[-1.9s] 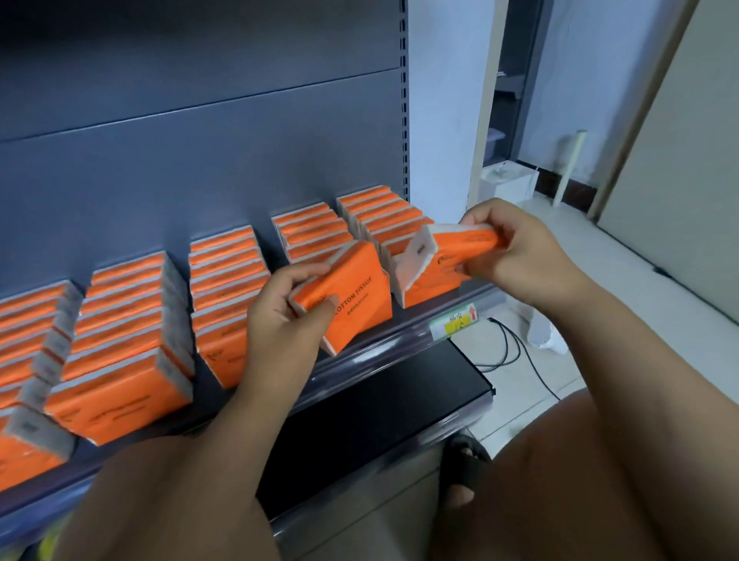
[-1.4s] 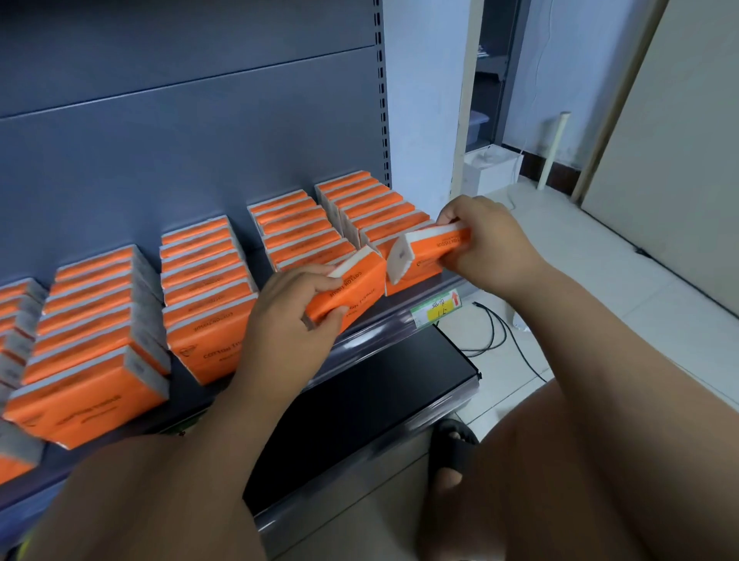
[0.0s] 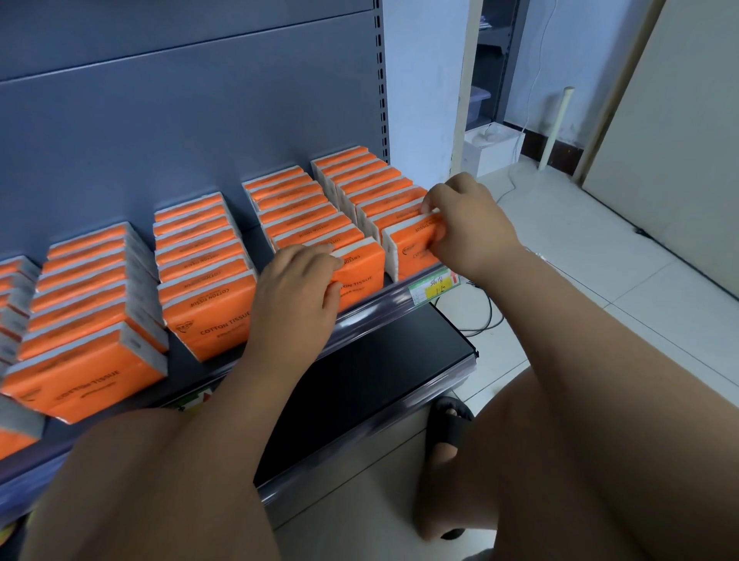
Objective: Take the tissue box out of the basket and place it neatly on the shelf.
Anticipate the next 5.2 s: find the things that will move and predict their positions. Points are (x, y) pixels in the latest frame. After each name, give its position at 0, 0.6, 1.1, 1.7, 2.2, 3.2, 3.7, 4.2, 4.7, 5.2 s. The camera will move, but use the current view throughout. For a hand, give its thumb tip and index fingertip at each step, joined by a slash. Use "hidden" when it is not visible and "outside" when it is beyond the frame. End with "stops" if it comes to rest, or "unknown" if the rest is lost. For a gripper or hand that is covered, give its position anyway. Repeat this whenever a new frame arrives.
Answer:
orange tissue pack: (416, 245) (413, 248) (412, 248) (412, 248) (444, 227) hidden hidden hidden hidden hidden
left hand: (335, 285)/(335, 264) (332, 285)/(332, 256) (324, 285)/(326, 262) (330, 289)/(327, 263) (333, 281)/(320, 256) outside outside outside outside outside
right hand: (445, 234)/(432, 209) (447, 236)/(433, 214) (450, 233)/(435, 213) (443, 241)/(432, 211) (385, 254)/(379, 226) outside outside outside outside outside

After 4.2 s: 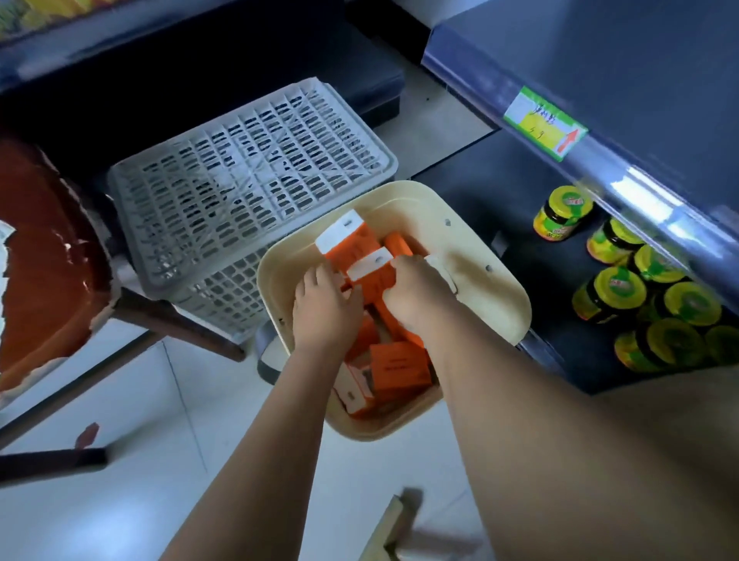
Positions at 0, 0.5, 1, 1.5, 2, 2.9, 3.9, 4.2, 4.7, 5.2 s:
orange tissue pack: (348, 241) (360, 251) (328, 240) (434, 126) outside outside outside outside outside outside
orange tissue pack: (373, 274) (371, 292) (389, 255) (549, 137) hidden hidden hidden hidden hidden hidden
left hand: (355, 287)/(327, 272) (349, 271)/(336, 253) (332, 256)/(319, 259) (448, 179)/(430, 141) outside outside outside outside outside outside
right hand: (392, 284)/(388, 270) (389, 292)/(385, 259) (402, 220)/(411, 228) (544, 140)/(570, 106) unknown

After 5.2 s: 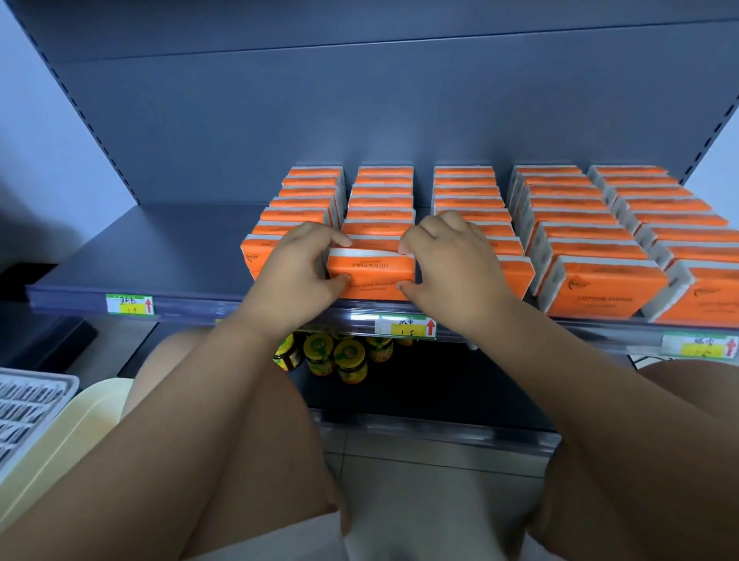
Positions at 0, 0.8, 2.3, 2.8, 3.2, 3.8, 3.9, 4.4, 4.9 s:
orange tissue pack: hidden hidden hidden (83, 531) (62, 511) (27, 476) (16, 460) outside outside
orange tissue pack: hidden hidden hidden hidden hidden (103, 428) (93, 414) (58, 378) (58, 344)
left hand: (342, 282)/(345, 246) (341, 277)/(353, 243) (21, 540)/outside (88, 529)/(83, 530) unknown
right hand: (402, 285)/(409, 250) (396, 284)/(393, 243) (69, 493)/(97, 452) unknown

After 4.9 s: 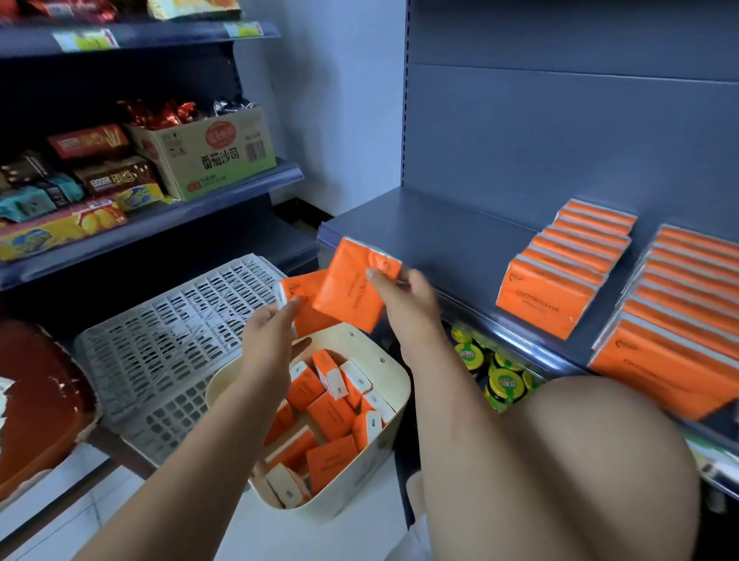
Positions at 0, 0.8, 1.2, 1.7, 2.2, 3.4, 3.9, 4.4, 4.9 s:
orange tissue pack: (305, 302) (454, 276) (535, 292) (531, 306) (532, 308) (532, 317) stops
orange tissue pack: (357, 283) (593, 241) (627, 243) (631, 239) (628, 248) (625, 188) (622, 191) (603, 195) (609, 188)
left hand: (298, 296)/(295, 315) (423, 296)/(444, 261) (503, 296)/(525, 270) (503, 296)/(532, 276) (503, 295)/(535, 280) (599, 159)/(608, 162) (605, 152)/(609, 168) (608, 161)/(594, 164) (589, 179)/(558, 165)
right hand: (368, 271)/(380, 275) (626, 221)/(633, 231) (686, 232)/(706, 228) (697, 224)/(710, 219) (697, 226)/(707, 215) (688, 184)/(692, 173) (671, 198)/(659, 200) (637, 196)/(639, 193) (628, 185)/(641, 184)

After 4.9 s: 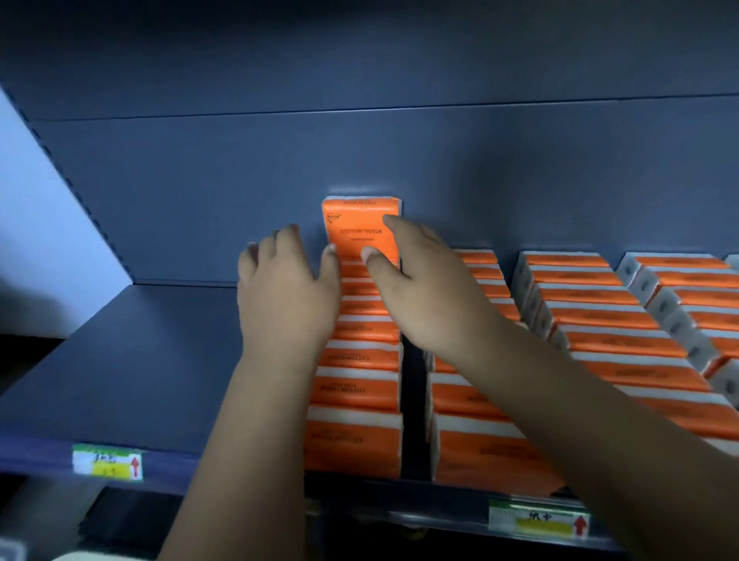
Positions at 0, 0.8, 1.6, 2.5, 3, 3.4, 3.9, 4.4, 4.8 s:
orange tissue pack: hidden hidden outside outside outside outside outside (533, 387) (647, 273)
orange tissue pack: hidden hidden hidden outside outside outside outside (276, 385) (411, 233)
left hand: (330, 244)/(291, 229) outside outside outside outside outside outside (212, 391)/(180, 349) (375, 232)/(358, 206)
right hand: (369, 247)/(383, 236) outside outside outside outside outside (109, 506)/(103, 523) (512, 295)/(497, 267) (612, 261)/(600, 234)

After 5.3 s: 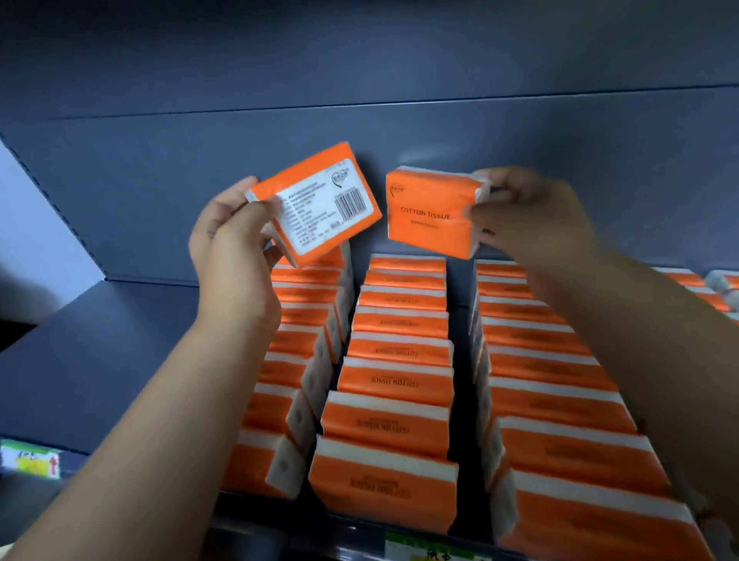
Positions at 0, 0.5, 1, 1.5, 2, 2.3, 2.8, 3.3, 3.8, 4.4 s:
orange tissue pack: (434, 212) (410, 230) (413, 237) (434, 237) stops
orange tissue pack: (316, 204) (326, 205) (329, 220) (355, 230) (441, 234) (531, 247) (565, 223) (543, 241) (543, 225) (535, 240)
left hand: (272, 209)/(263, 189) (288, 206)/(277, 185) (293, 219)/(283, 196) (324, 226)/(313, 202) (432, 225)/(409, 196) (488, 267)/(477, 209) (540, 240)/(519, 241) (518, 240)/(510, 170) (518, 222)/(486, 193) (519, 246)/(505, 231)
right hand: (471, 212)/(466, 180) (445, 223)/(436, 195) (453, 225)/(448, 200) (462, 216)/(460, 183) (454, 183)/(445, 209) (525, 239)/(534, 242) (587, 225)/(568, 213) (572, 244)/(600, 155) (578, 227)/(599, 207) (586, 255)/(567, 235)

